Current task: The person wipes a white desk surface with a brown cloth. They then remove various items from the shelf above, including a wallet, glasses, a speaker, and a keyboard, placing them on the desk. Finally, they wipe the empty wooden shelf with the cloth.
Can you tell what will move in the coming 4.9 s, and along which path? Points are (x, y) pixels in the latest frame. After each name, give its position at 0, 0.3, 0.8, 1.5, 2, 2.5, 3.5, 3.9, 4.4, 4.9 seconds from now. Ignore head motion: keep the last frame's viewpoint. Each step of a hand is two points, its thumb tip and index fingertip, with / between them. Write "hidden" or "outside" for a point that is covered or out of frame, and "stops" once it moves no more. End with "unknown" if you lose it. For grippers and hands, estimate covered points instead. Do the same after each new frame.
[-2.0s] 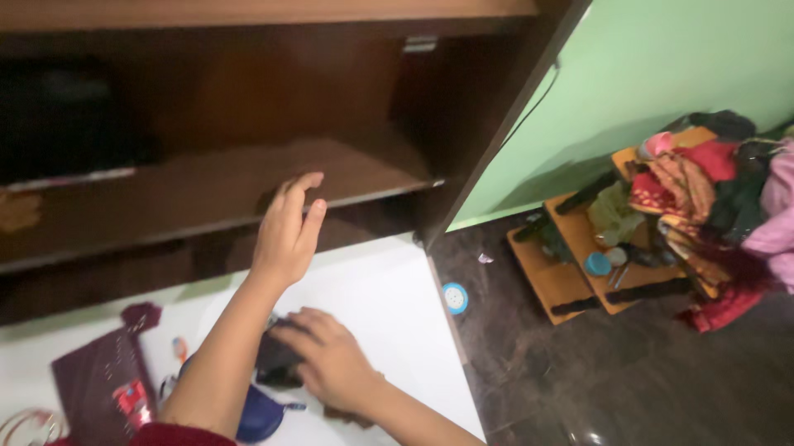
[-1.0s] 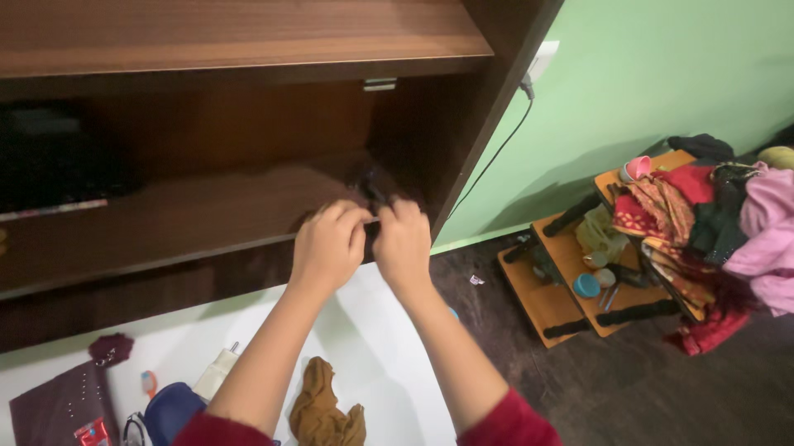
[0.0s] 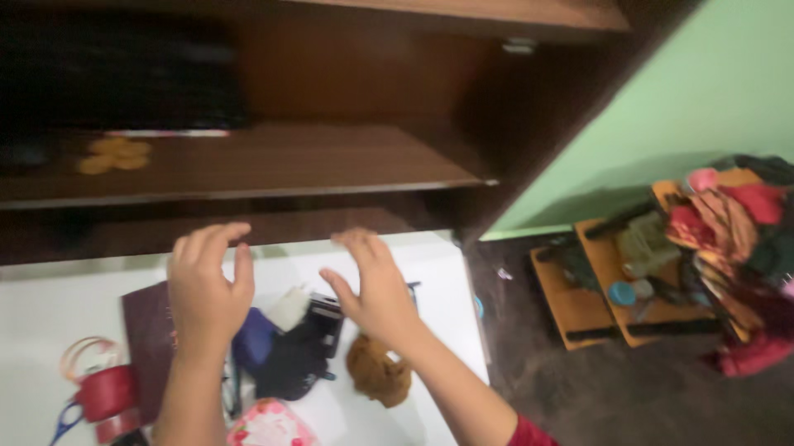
black mouse with red wheel: (15, 155) (15, 155) (42, 162) (48, 180) (146, 269) (285, 401) (331, 406) (315, 439) stops
handful of almonds: (115, 154) (115, 154) (92, 168) (125, 182) hidden hidden hidden (266, 412) (154, 407) (47, 403)
pink pencil: (169, 133) (169, 133) (179, 145) (201, 189) hidden hidden hidden hidden hidden (83, 435)
left hand: (245, 249)/(245, 232) (111, 212)/(87, 185) (76, 164)/(25, 118) (68, 218)/(86, 174) (161, 297)/(174, 276) (295, 431)/(311, 409) outside/(346, 403) outside/(286, 432) outside (73, 416)/(56, 394)
right hand: (323, 277)/(336, 241) (186, 208)/(187, 145) (81, 193)/(105, 144) (119, 201)/(129, 181) (195, 244)/(200, 245) (311, 361)/(318, 361) (346, 391)/(341, 374) (270, 396)/(275, 378) (107, 363)/(122, 347) (123, 359)/(120, 359)

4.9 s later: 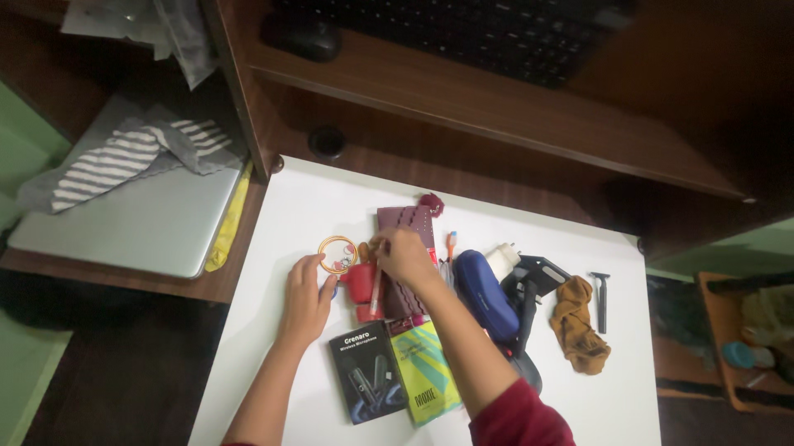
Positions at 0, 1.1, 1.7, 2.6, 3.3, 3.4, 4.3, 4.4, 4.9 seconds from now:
plain black mouse: (300, 37) (300, 37) (300, 37) (300, 37) (300, 37) (300, 37) (321, 73) (315, 81) (213, 221)
black keyboard: (453, 31) (453, 31) (453, 31) (453, 31) (453, 31) (453, 31) (430, 70) (430, 72) (473, 142)
pink pencil: (376, 287) (326, 287) (307, 326) stops
left hand: (334, 276)/(322, 254) (294, 290)/(294, 277) (369, 124)/(363, 85) (255, 158)/(242, 127) (281, 203)/(281, 178) (319, 160)/(319, 128) (344, 97)/(308, 51) (335, 105)/(301, 59) (244, 241)/(198, 199)
right hand: (381, 243)/(373, 243) (329, 279)/(333, 274) (497, 116)/(515, 81) (302, 225)/(295, 203) (363, 186)/(359, 165) (422, 125)/(420, 105) (484, 73)/(501, 62) (493, 75)/(503, 67) (509, 158)/(546, 136)

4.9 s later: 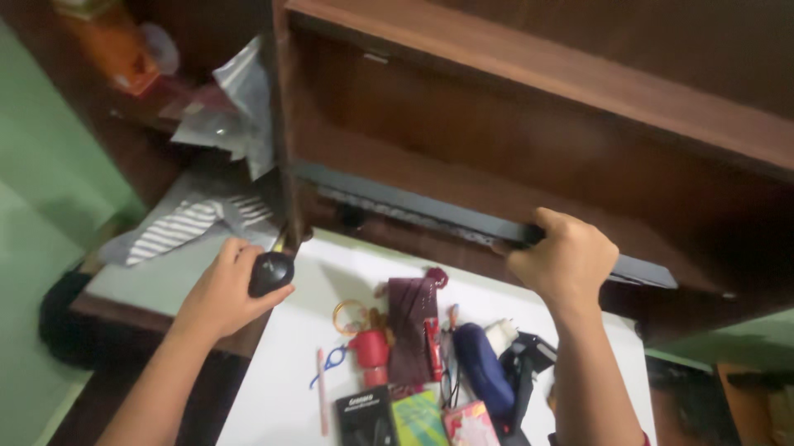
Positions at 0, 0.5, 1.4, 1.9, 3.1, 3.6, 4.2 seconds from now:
plain black mouse: (269, 273) (232, 380) outside outside (250, 416) (282, 374) (356, 388)
black keyboard: (478, 228) (465, 349) outside outside (283, 425) (306, 394) (333, 347)
left hand: (289, 290)/(262, 255) (255, 403)/(229, 355) outside outside/(508, 424) (273, 421)/(239, 400) (305, 378)/(272, 357) (371, 398)/(345, 363)
right hand: (499, 244)/(527, 230) (490, 377)/(514, 340) outside outside (306, 444)/(316, 435) (299, 445)/(340, 429) (361, 422)/(368, 417)

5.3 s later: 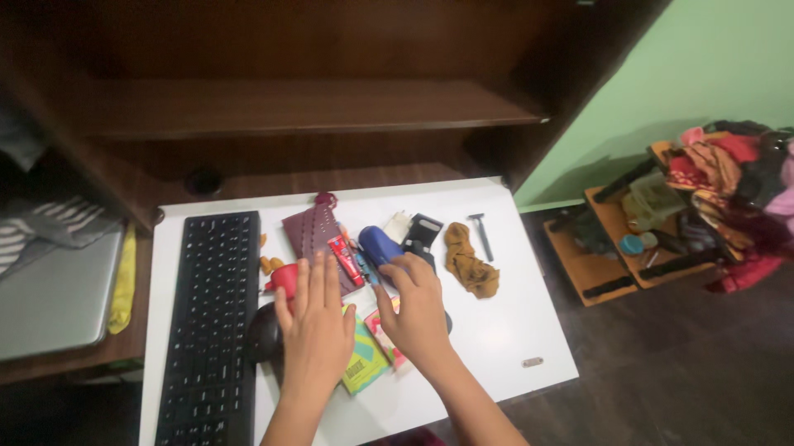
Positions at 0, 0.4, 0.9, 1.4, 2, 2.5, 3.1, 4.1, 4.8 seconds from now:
brown cloth: (469, 261) (469, 261) (469, 276) outside outside outside outside outside outside
left hand: (354, 308)/(328, 260) (398, 284)/(383, 240) (438, 262)/(428, 230) (453, 12)/outside outside outside outside outside outside
right hand: (378, 289)/(384, 268) (441, 264)/(443, 242) (468, 274)/(470, 251) outside outside outside outside outside outside

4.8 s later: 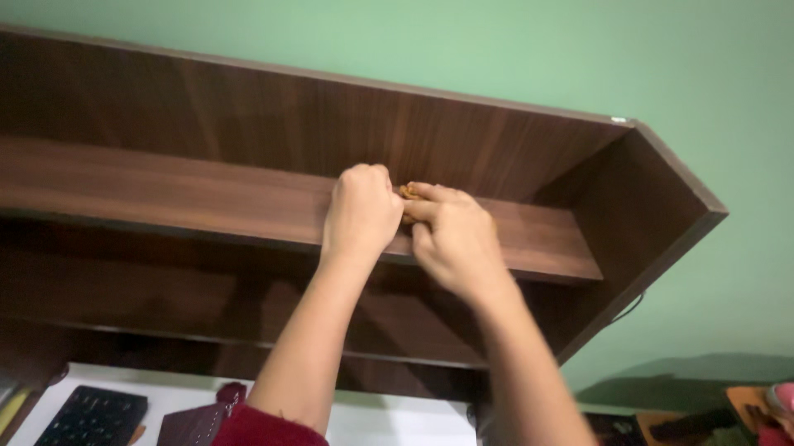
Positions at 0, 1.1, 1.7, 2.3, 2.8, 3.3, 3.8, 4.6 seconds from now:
brown cloth: (408, 203) (523, 206) (466, 199) (445, 215) (514, 226) (473, 93) (577, 111) (616, 140)
left hand: (384, 186)/(385, 189) (402, 212)/(406, 191) (397, 210)/(406, 189) (402, 210)/(408, 188) (396, 209)/(405, 189) (405, 181)/(399, 108) (419, 146)/(428, 78) (395, 140)/(419, 78)
right hand: (419, 221)/(398, 203) (535, 214)/(528, 198) (473, 206)/(463, 191) (448, 235)/(439, 215) (516, 235)/(515, 222) (472, 102)/(457, 76) (589, 133)/(588, 94) (623, 153)/(614, 140)

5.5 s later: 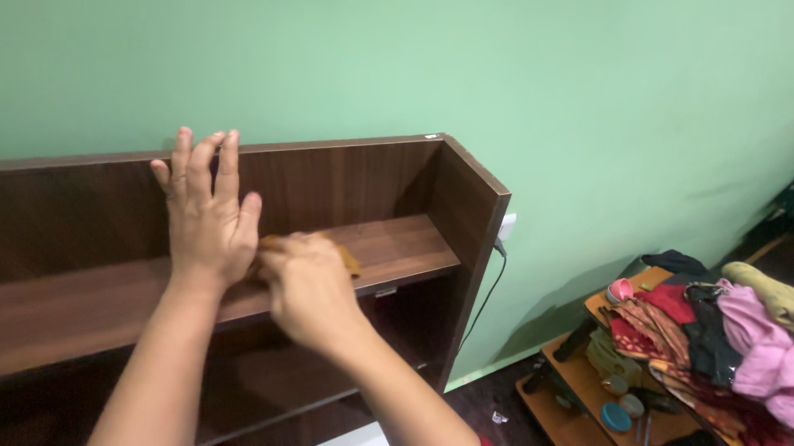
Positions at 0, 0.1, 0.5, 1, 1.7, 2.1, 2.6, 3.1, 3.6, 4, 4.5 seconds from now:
brown cloth: (310, 250) (276, 267) (349, 257) (393, 326) (400, 162) (451, 245) (434, 172) (439, 179) (443, 179) (413, 147) (394, 149)
left hand: (249, 202)/(231, 137) (255, 196)/(235, 138) (279, 279)/(263, 252) (296, 285)/(273, 265) (363, 285)/(336, 264) (362, 280)/(336, 259) (365, 278)/(342, 260) (362, 284)/(337, 264) (461, 231)/(413, 198) (466, 232)/(418, 205) (457, 236)/(411, 214)
right hand: (280, 269)/(268, 257) (264, 287)/(251, 271) (357, 267)/(353, 251) (411, 313)/(385, 308) (411, 147)/(394, 146) (460, 244)/(455, 240) (439, 152)/(427, 152) (451, 169)/(438, 167) (452, 170)/(439, 165) (426, 132)/(411, 132) (405, 135)/(391, 131)

